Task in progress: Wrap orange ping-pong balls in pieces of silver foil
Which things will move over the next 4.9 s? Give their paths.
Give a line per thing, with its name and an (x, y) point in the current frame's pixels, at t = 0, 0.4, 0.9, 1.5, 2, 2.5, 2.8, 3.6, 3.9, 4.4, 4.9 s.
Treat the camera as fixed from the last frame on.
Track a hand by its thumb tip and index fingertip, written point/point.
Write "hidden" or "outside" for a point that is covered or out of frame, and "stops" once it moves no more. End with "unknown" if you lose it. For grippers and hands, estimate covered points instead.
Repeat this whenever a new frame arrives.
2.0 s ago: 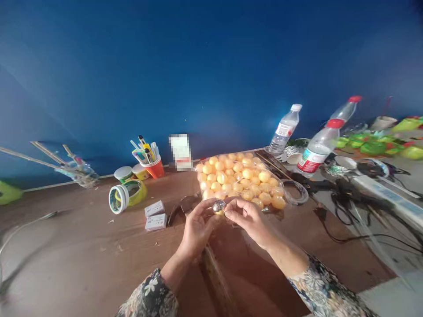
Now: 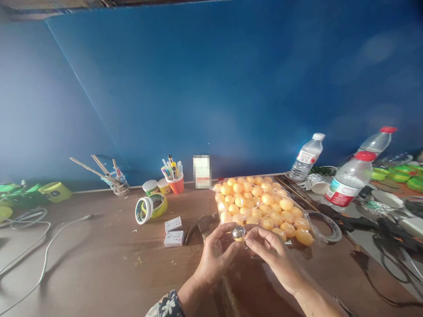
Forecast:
right hand: (246, 237)/(248, 245) (247, 238)/(247, 243) (247, 238)/(247, 244) (254, 230)/(256, 236) (252, 233)/(251, 233) (253, 232)/(250, 231) (254, 233)/(250, 227) (249, 235)/(250, 239) (249, 236)/(250, 241) stops

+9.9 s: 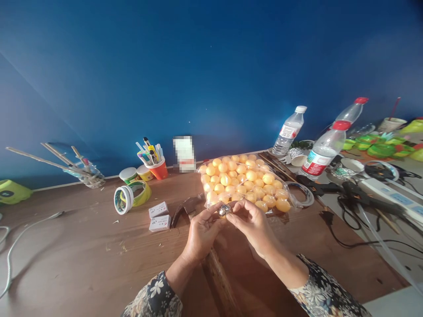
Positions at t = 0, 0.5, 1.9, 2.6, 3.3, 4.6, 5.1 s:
orange ping-pong ball partly covered in silver: (225, 210) (223, 210) (222, 214) (206, 203) (148, 250) (195, 211) (196, 208)
claw hammer with wooden handle: (211, 257) (211, 257) (211, 257) (210, 262) (218, 259) (238, 245) (241, 243)
left hand: (228, 220)/(223, 203) (224, 217)/(220, 201) (223, 221)/(219, 209) (207, 210)/(201, 191) (125, 246)/(151, 235) (198, 217)/(193, 203) (199, 217)/(193, 200)
right hand: (227, 215)/(236, 215) (232, 211)/(228, 209) (223, 221)/(224, 210) (212, 255)/(213, 247) (219, 271)/(215, 250) (238, 255)/(239, 253) (238, 254)/(237, 251)

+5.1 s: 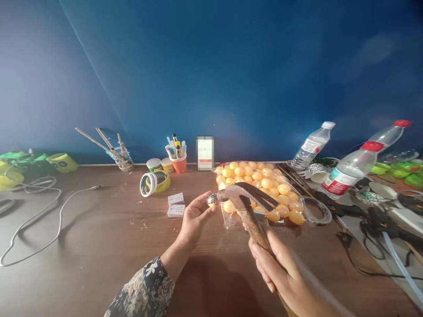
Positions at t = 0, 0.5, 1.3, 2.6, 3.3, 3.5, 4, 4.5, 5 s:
left hand: (214, 208)/(210, 193) (213, 208)/(211, 196) (208, 202)/(214, 200) (209, 203)/(213, 197) (206, 202)/(209, 193) stops
right hand: (251, 243)/(248, 243) (251, 240)/(250, 250) (255, 239)/(243, 231) (255, 237)/(245, 231) (255, 237)/(245, 228) (249, 241)/(240, 232) (252, 239)/(242, 228) (247, 239)/(238, 229) (251, 233)/(241, 225)

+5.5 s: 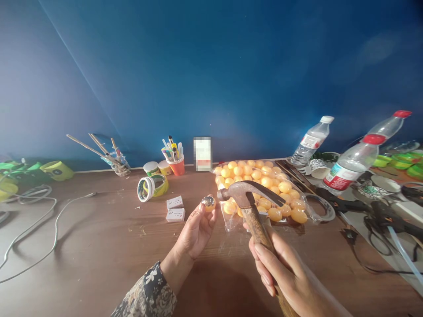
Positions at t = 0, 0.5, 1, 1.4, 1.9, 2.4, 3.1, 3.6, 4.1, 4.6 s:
orange ping-pong ball partly covered in silver: (208, 203) (208, 205) (211, 204) (211, 204) (213, 205) (214, 206) (217, 208) (213, 205) (211, 205) (200, 202)
claw hammer with wooden handle: (258, 231) (251, 235) (265, 230) (260, 233) (265, 230) (266, 231) (263, 234) (258, 236) (255, 239) (262, 248)
left hand: (204, 204)/(209, 198) (204, 204)/(209, 200) (206, 206)/(208, 197) (206, 207)/(212, 200) (207, 207)/(213, 199) (209, 208)/(215, 197) (213, 210)/(216, 199) (209, 206)/(213, 198) (207, 206)/(211, 204) (194, 198)/(199, 194)
right hand: (255, 239)/(245, 229) (250, 239)/(240, 230) (263, 238)/(253, 227) (259, 241)/(247, 231) (262, 237)/(250, 229) (263, 238)/(250, 229) (260, 243)/(254, 251) (253, 246)/(244, 235) (251, 245)/(241, 231) (263, 266)/(251, 242)

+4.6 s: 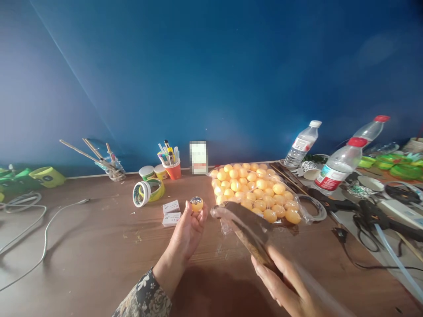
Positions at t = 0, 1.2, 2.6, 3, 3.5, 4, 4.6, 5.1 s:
orange ping-pong ball partly covered in silver: (196, 205) (198, 203) (204, 208) (208, 208) (210, 209) (214, 212) stops
claw hammer with wooden handle: (256, 248) (247, 270) (242, 269) stops
left hand: (191, 202)/(195, 198) (194, 200)/(198, 193) (201, 207)/(204, 196) (203, 208)/(206, 198) (211, 214)/(209, 199) (217, 219)/(212, 203) stops
right hand: (259, 267)/(247, 243) (241, 279)/(229, 255) (257, 222)/(252, 225) (241, 219)/(241, 222) (221, 212)/(226, 215) (225, 210)/(225, 212) (222, 216)/(224, 216) (221, 215)/(225, 218)

